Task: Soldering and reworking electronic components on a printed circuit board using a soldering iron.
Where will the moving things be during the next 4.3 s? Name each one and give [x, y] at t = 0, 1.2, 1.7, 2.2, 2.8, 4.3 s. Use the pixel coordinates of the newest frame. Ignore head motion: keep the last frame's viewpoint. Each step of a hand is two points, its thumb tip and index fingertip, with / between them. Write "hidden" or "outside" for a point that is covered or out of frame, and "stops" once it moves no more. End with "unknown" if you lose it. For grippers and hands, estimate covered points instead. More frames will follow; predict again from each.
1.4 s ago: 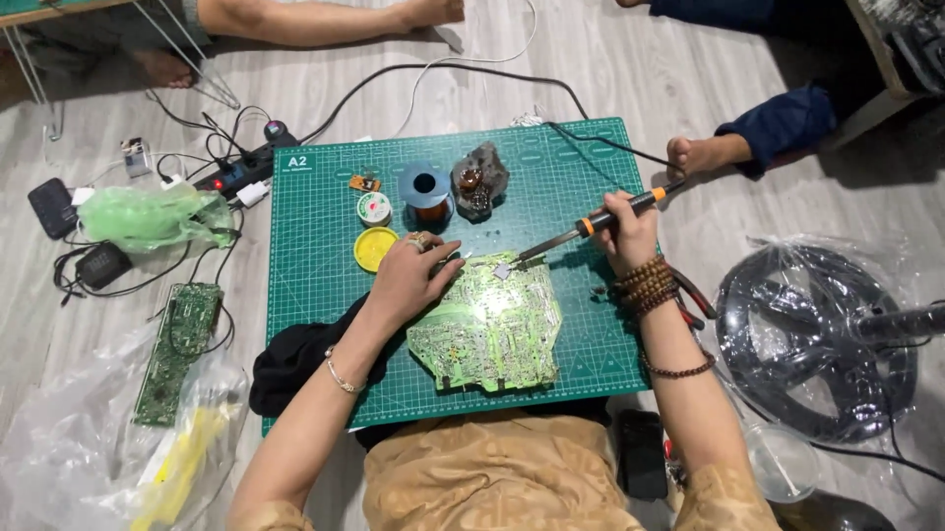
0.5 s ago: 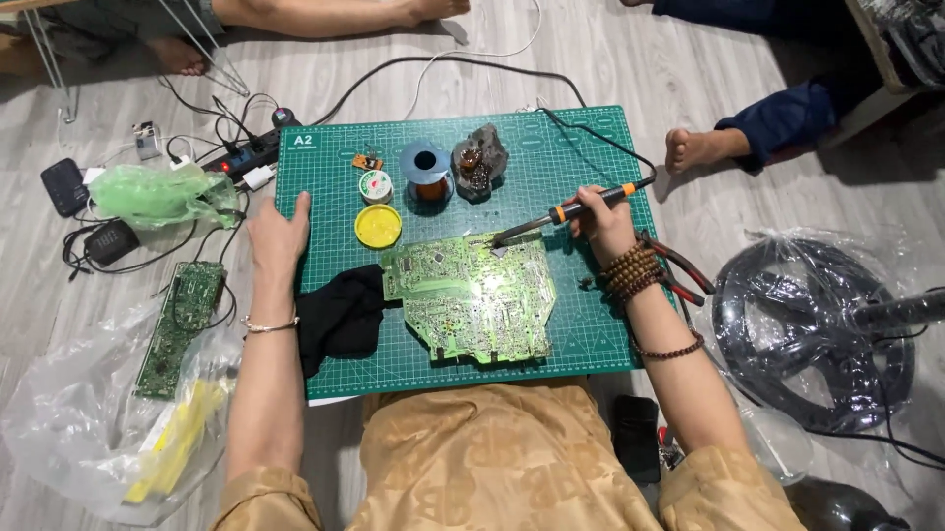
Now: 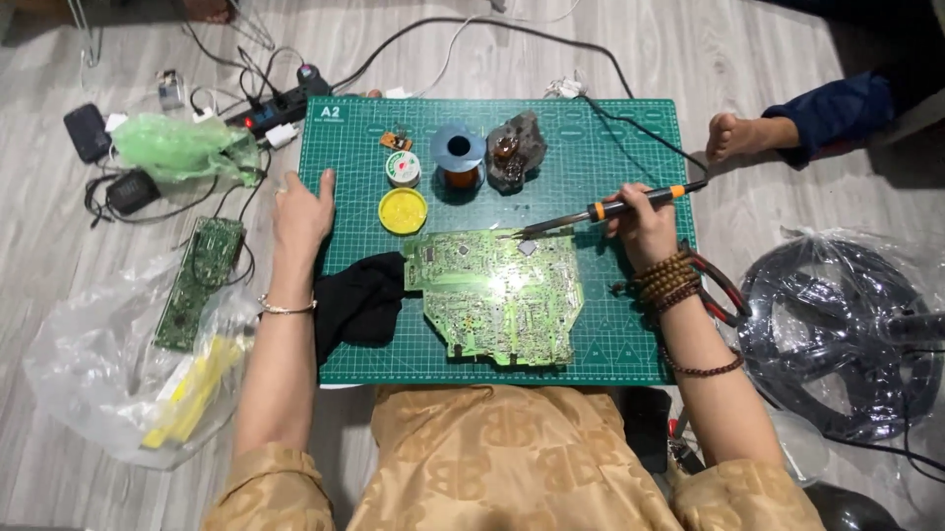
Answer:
black and orange soldering iron: [610, 209] [622, 213] [616, 238] [626, 239] [640, 242] [642, 246]
green cutting mat table: [495, 236] [511, 250] [510, 264] [505, 257] [501, 247] [493, 236]
left hand: [328, 174]/[294, 178] [331, 185]/[308, 196] [333, 188]/[308, 196] [341, 192]/[309, 202] [340, 201]/[313, 207] [517, 320]/[517, 255]
right hand: [629, 183]/[625, 197] [641, 186]/[630, 204] [641, 209]/[620, 226] [652, 209]/[629, 228] [662, 216]/[655, 233] [662, 216]/[657, 220]

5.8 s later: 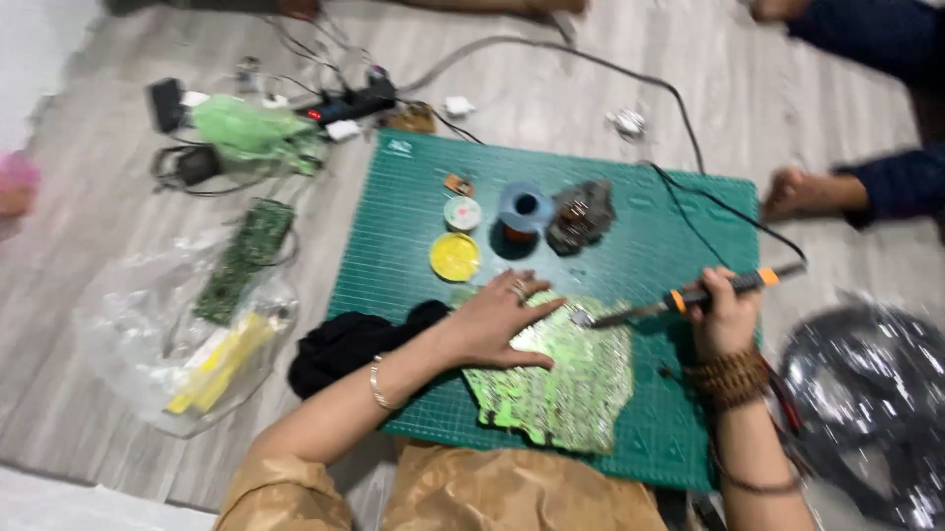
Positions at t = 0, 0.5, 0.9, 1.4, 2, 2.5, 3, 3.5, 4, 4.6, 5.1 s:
black and orange soldering iron: [688, 298] [675, 286] [691, 293] [700, 295] [699, 297] [695, 293] [692, 294] [690, 291] [697, 299] [701, 305] [701, 312]
black cloth: [347, 348] [347, 348] [347, 348] [347, 348] [347, 348] [347, 348] [347, 348] [347, 348] [347, 348] [347, 348] [365, 364]
left hand: [553, 370]/[562, 302] [553, 360]/[566, 292] [556, 353]/[574, 280] [561, 351]/[578, 280] [562, 354]/[578, 280] [558, 353]/[575, 279] [557, 356]/[572, 282] [556, 355]/[571, 282] [556, 363]/[572, 290] [554, 380]/[574, 300] [459, 358]/[440, 317]
right hand: [714, 265]/[716, 282] [696, 256]/[688, 278] [721, 260]/[718, 284] [728, 263]/[725, 283] [728, 265]/[725, 283] [720, 265]/[718, 277] [718, 261]/[713, 284] [715, 260]/[711, 281] [724, 267]/[725, 291] [725, 281]/[720, 291] [726, 287]/[728, 302]

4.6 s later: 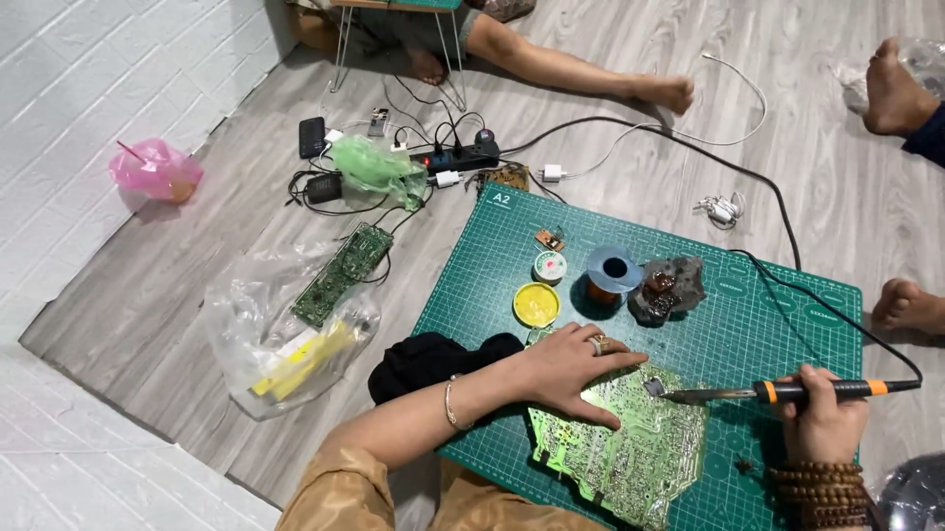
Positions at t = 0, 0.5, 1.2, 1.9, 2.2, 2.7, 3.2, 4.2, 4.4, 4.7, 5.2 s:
black and orange soldering iron: [780, 391] [780, 397] [780, 386] [821, 395] [833, 399] [844, 400] [816, 396] [793, 394] [790, 394] [783, 387] [781, 382]
large green circuit board: [617, 423] [612, 424] [612, 424] [609, 417] [607, 417] [604, 418] [614, 400] [613, 406] [616, 403] stops
black cloth: [433, 363] [433, 372] [542, 356] [533, 361] [529, 362] [531, 365] [555, 367] [534, 362] stops
left hand: [614, 427]/[645, 354] [524, 384]/[513, 342] [621, 368]/[651, 340] [652, 381]/[651, 349] [652, 380]/[652, 344] [658, 376]/[654, 347] [629, 309]/[623, 310] [649, 345]/[652, 327] [648, 342]/[649, 326] [646, 332]/[640, 326] [646, 329]/[641, 327]
right hand: [810, 370]/[802, 380] [810, 377]/[811, 393] [803, 367]/[794, 379] [858, 383]/[850, 393] [874, 388]/[863, 395] [888, 395]/[856, 401] [852, 381]/[842, 392] [827, 380]/[816, 393] [824, 379]/[812, 396] [821, 374]/[808, 387] [812, 367]/[800, 380]

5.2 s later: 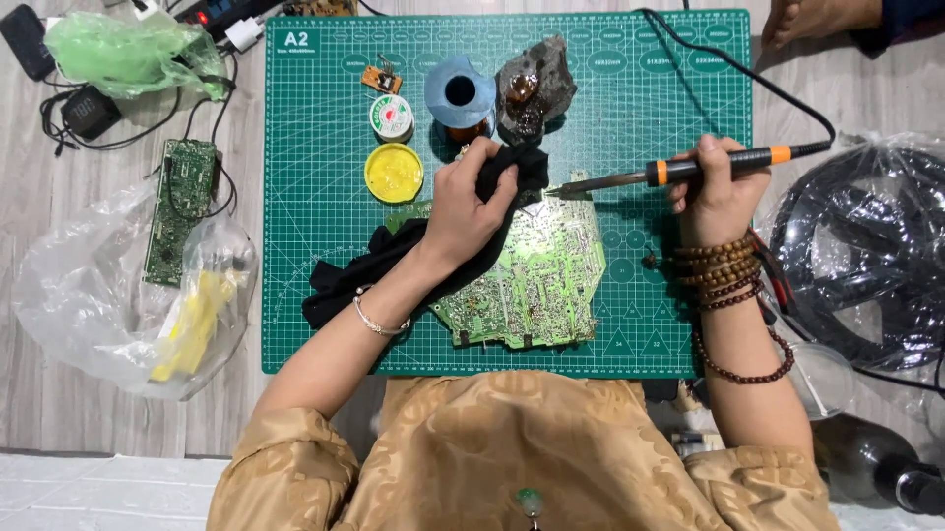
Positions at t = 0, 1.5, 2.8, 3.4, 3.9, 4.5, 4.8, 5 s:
black and orange soldering iron: [676, 171] [731, 151] [631, 97] stops
black cloth: [413, 254] [335, 307] [315, 298] stops
left hand: [514, 172]/[508, 172] [392, 260]/[380, 240] [510, 267]/[499, 258] [516, 268]/[507, 255] [507, 272]/[506, 262] stops
right hand: [708, 138]/[697, 157] [797, 128]/[755, 140] [646, 88]/[618, 112] [585, 199]/[581, 195] [523, 260]/[521, 256] [518, 266]/[518, 258] stops

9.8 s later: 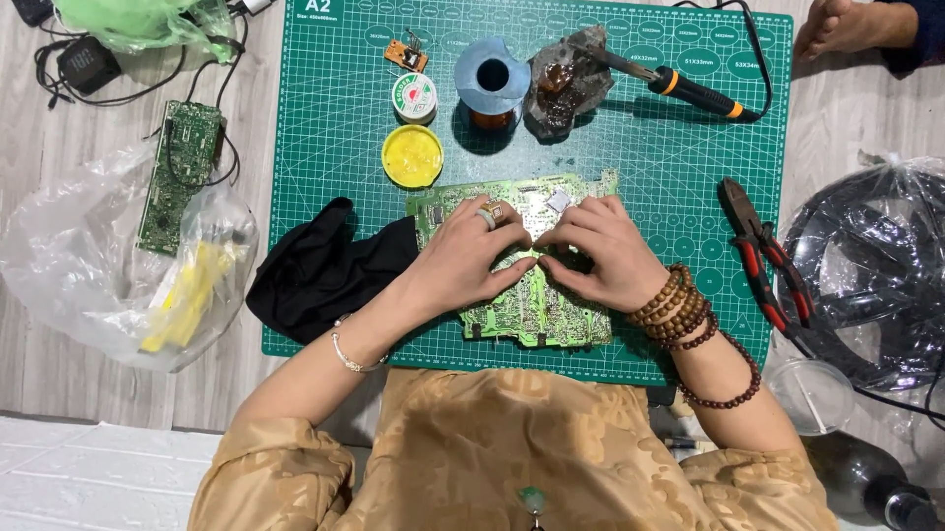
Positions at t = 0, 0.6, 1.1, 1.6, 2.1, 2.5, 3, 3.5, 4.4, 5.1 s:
right hand: [543, 255]/[539, 243] [541, 254]/[539, 244] [543, 255]/[539, 245] [543, 253]/[539, 244] [549, 250]/[542, 240] [550, 251]/[541, 243] [551, 253]/[541, 246] [554, 251]/[550, 247] [625, 183]/[617, 183] [622, 186]/[616, 186]

